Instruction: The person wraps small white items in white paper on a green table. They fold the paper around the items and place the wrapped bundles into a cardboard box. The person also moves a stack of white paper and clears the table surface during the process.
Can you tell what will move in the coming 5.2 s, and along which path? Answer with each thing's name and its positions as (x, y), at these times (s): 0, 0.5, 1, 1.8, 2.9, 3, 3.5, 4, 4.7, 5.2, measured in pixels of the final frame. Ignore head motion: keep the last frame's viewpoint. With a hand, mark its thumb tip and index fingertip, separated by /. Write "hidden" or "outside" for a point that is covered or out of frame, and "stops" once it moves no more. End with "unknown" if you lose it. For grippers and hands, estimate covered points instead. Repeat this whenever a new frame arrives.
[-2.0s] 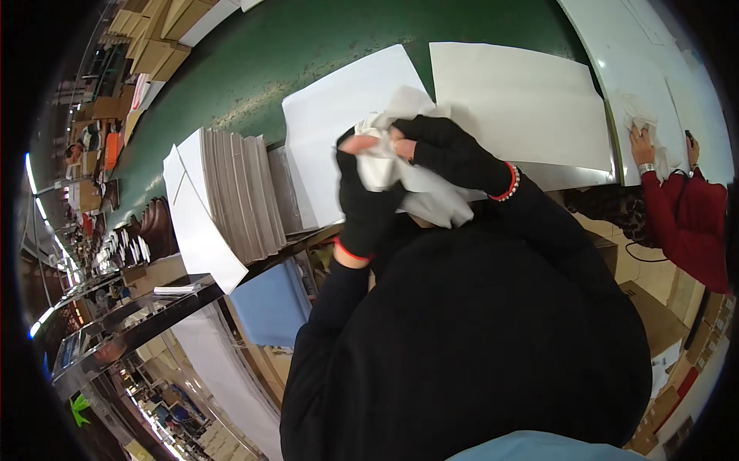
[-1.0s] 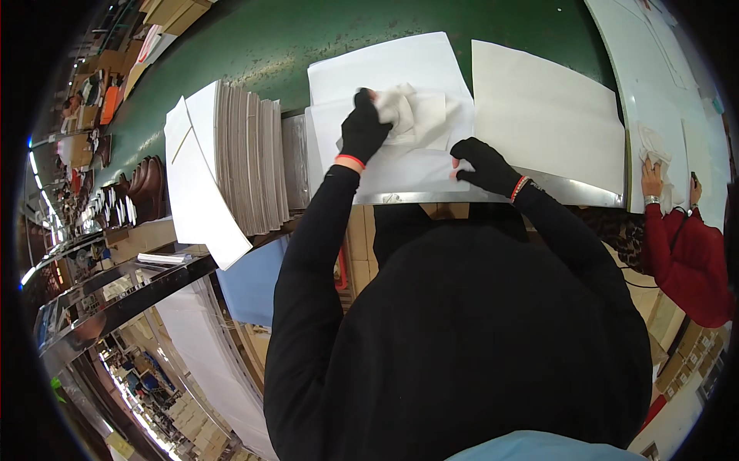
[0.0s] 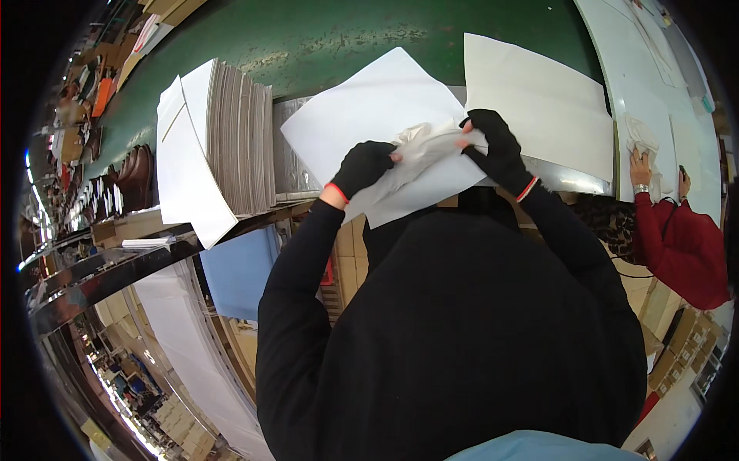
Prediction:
white wrapping paper sheet: (418, 164) (407, 141) (393, 120) (380, 131) (406, 123) (425, 147) (499, 186) (528, 224) (488, 186) (472, 234)
left hand: (402, 157)/(392, 156) (412, 178)/(397, 139) (392, 159)/(389, 134) (402, 156)/(391, 122) (385, 120)/(354, 60) (423, 109)/(377, 48) (448, 141)/(440, 109) (409, 137)/(416, 124) (456, 156)/(434, 129) (388, 127)/(440, 149)
right hand: (464, 143)/(470, 127) (414, 153)/(400, 141) (437, 164)/(434, 121) (419, 149)/(399, 126) (444, 159)/(433, 119) (448, 168)/(436, 128) (464, 170)/(450, 134) (498, 213)/(479, 175) (494, 156)/(476, 108) (485, 181)/(464, 146)

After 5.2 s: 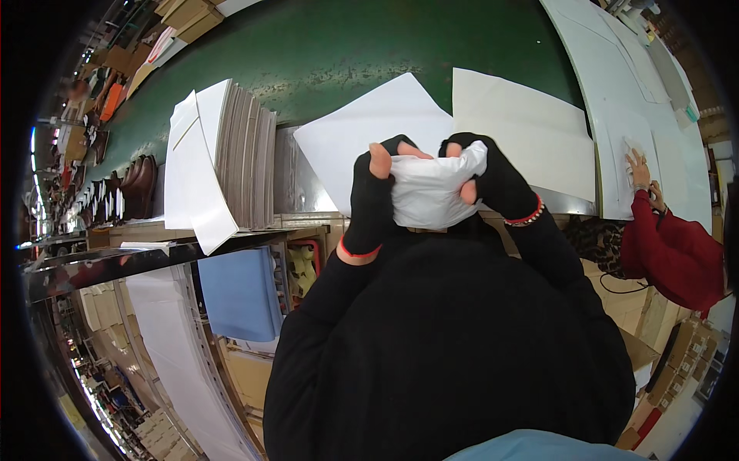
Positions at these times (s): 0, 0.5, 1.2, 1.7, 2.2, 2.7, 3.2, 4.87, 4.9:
white wrapping paper sheet: (433, 190) (457, 182) (548, 267) hidden hidden hidden hidden hidden hidden
cream stuffing paper: (527, 131) (527, 131) (527, 131) (527, 131) (518, 138) (457, 119) (384, 128) (365, 157) (362, 150)
white wrapping paper sheet: (369, 127) (369, 127) (369, 127) (369, 127) (369, 127) (369, 127) (369, 127) (383, 149) (387, 153)
stack of white paper: (372, 136) (372, 136) (372, 136) (386, 151) (368, 145) (368, 139) stops
left hand: (381, 144)/(425, 166) (435, 134)/(456, 126) (479, 168)/(478, 161) (420, 182)/(412, 158) (341, 179)/(332, 140) (410, 123)/(407, 113) (325, 141)/(323, 134) (370, 162)/(353, 129) (364, 157)/(344, 124)
right hand: (462, 190)/(447, 164) (478, 126)/(450, 95) (540, 279)/(542, 266) (506, 181)/(512, 174) (502, 162)/(510, 157) (502, 148)/(511, 131) (516, 167)/(520, 162) (423, 192)/(423, 182) (422, 191)/(422, 182)

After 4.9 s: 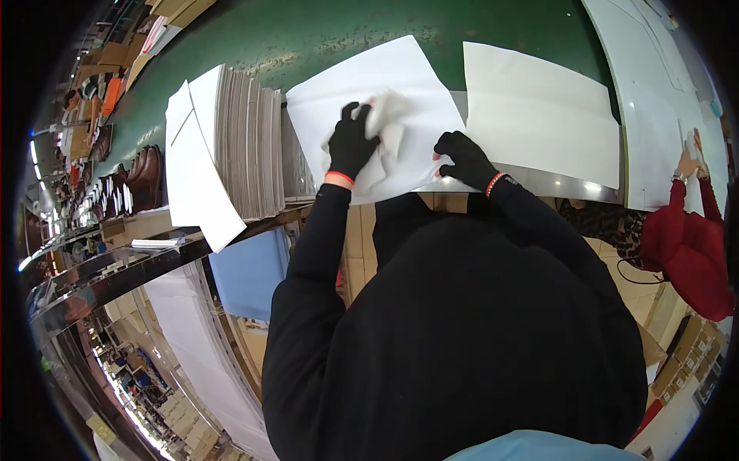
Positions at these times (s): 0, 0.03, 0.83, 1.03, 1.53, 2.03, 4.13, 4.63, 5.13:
cream stuffing paper: (379, 133) (375, 125) (370, 148) (384, 147) (367, 136) hidden hidden hidden hidden
white wrapping paper sheet: (398, 121) (402, 125) (391, 153) (397, 166) (398, 156) (393, 125) (410, 123) (465, 118) (434, 145)
stack of white paper: (381, 115) (381, 115) (381, 115) (381, 115) (381, 115) (388, 149) (383, 119) stops
left hand: (384, 137)/(364, 102) (377, 132)/(355, 98) (410, 191)/(405, 166) (391, 161)/(397, 150) (406, 166)/(400, 133) (380, 128)/(376, 126) (388, 123)/(385, 118) (387, 141)/(366, 115) (430, 132)/(413, 82)
right hand: (441, 170)/(442, 159) (440, 169)/(441, 159) (429, 149)/(424, 139) (426, 144)/(424, 132) (421, 151)/(409, 139) (423, 188)/(409, 155) (400, 144)/(398, 129) (466, 120)/(458, 102) (460, 193)/(446, 153)

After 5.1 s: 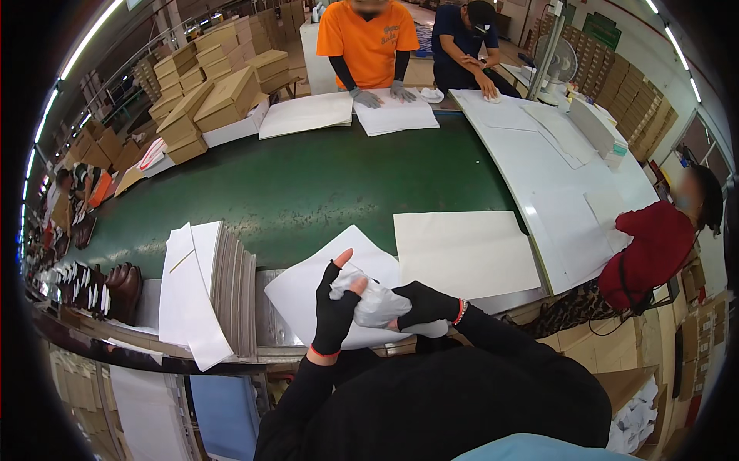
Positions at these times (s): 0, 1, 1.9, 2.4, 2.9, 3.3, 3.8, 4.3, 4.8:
white wrapping paper sheet: (375, 302) (379, 316) (377, 288) (380, 291) (390, 308) (392, 309) (419, 317) (565, 373) hidden
left hand: (366, 285)/(353, 253) (365, 304)/(358, 294) (352, 291)/(348, 288) (366, 292)/(367, 282) (350, 281)/(380, 296) (370, 283)/(383, 268) (401, 287)/(406, 292) (396, 322)/(396, 318) (320, 327)/(310, 294)
right hand: (394, 326)/(380, 301) (395, 336)/(392, 320) (417, 261)/(408, 261) (389, 301)/(390, 277) (419, 265)/(385, 280) (390, 265)/(371, 265) (413, 334)/(410, 315) (554, 356)/(565, 357) (456, 293)/(464, 291)

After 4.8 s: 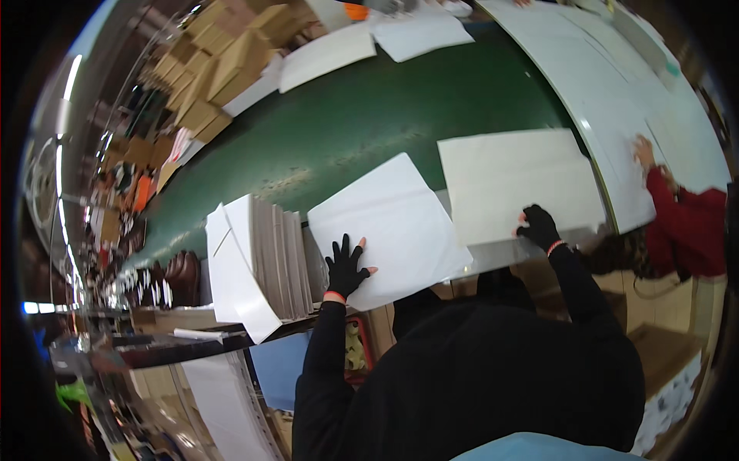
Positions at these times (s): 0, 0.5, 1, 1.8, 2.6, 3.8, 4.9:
cream stuffing paper: (517, 184) (518, 185) (442, 235) (401, 229) (373, 242) (391, 237) hidden
white wrapping paper sheet: (387, 230) (387, 230) (387, 230) (387, 230) (387, 230) (383, 226) (415, 251)
stack of white paper: (387, 230) (380, 220) (371, 219) stops
left hand: (376, 272)/(362, 239) (393, 255)/(379, 230) (451, 253)/(417, 215) (352, 251)/(340, 238) (355, 244)/(338, 223) (397, 234)/(395, 223) (409, 266)/(394, 239)
right hand: (516, 227)/(525, 224) (520, 213)/(522, 206) (477, 235)/(466, 219) (523, 214)/(524, 213) (436, 266)/(427, 223) (435, 253)/(436, 247) (426, 272)/(410, 250)

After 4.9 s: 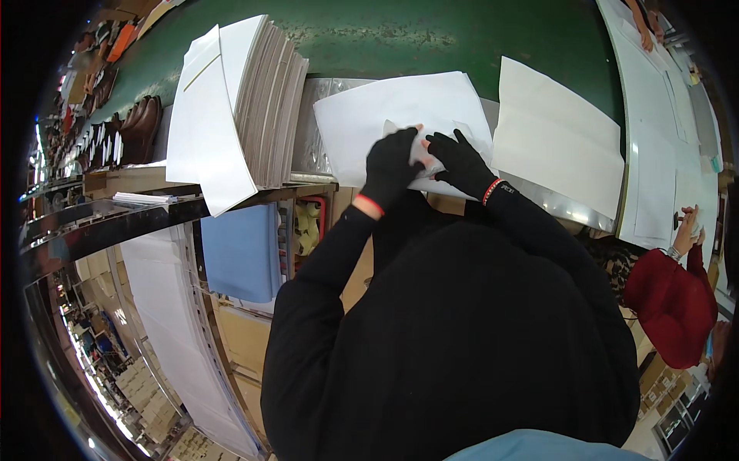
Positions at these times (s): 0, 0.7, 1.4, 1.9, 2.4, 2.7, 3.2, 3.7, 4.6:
white wrapping paper sheet: (425, 150) (424, 133) (439, 127) (418, 106) (438, 84) (437, 98) (475, 135) (476, 144) (496, 128)
left hand: (424, 163)/(420, 127) (417, 137)/(413, 119) (424, 137)/(429, 119) (412, 117)/(399, 101) (423, 89)/(417, 77) (446, 93)/(411, 35) (485, 132)/(467, 97) (456, 111)/(459, 100) (505, 120)/(489, 100)
right hand: (435, 178)/(427, 147) (436, 128)/(440, 115) (444, 180)/(441, 149) (446, 160)/(440, 126) (436, 83)/(431, 69) (441, 146)/(440, 99) (484, 175)/(485, 149) (517, 154)/(511, 121) (503, 149)/(514, 105)

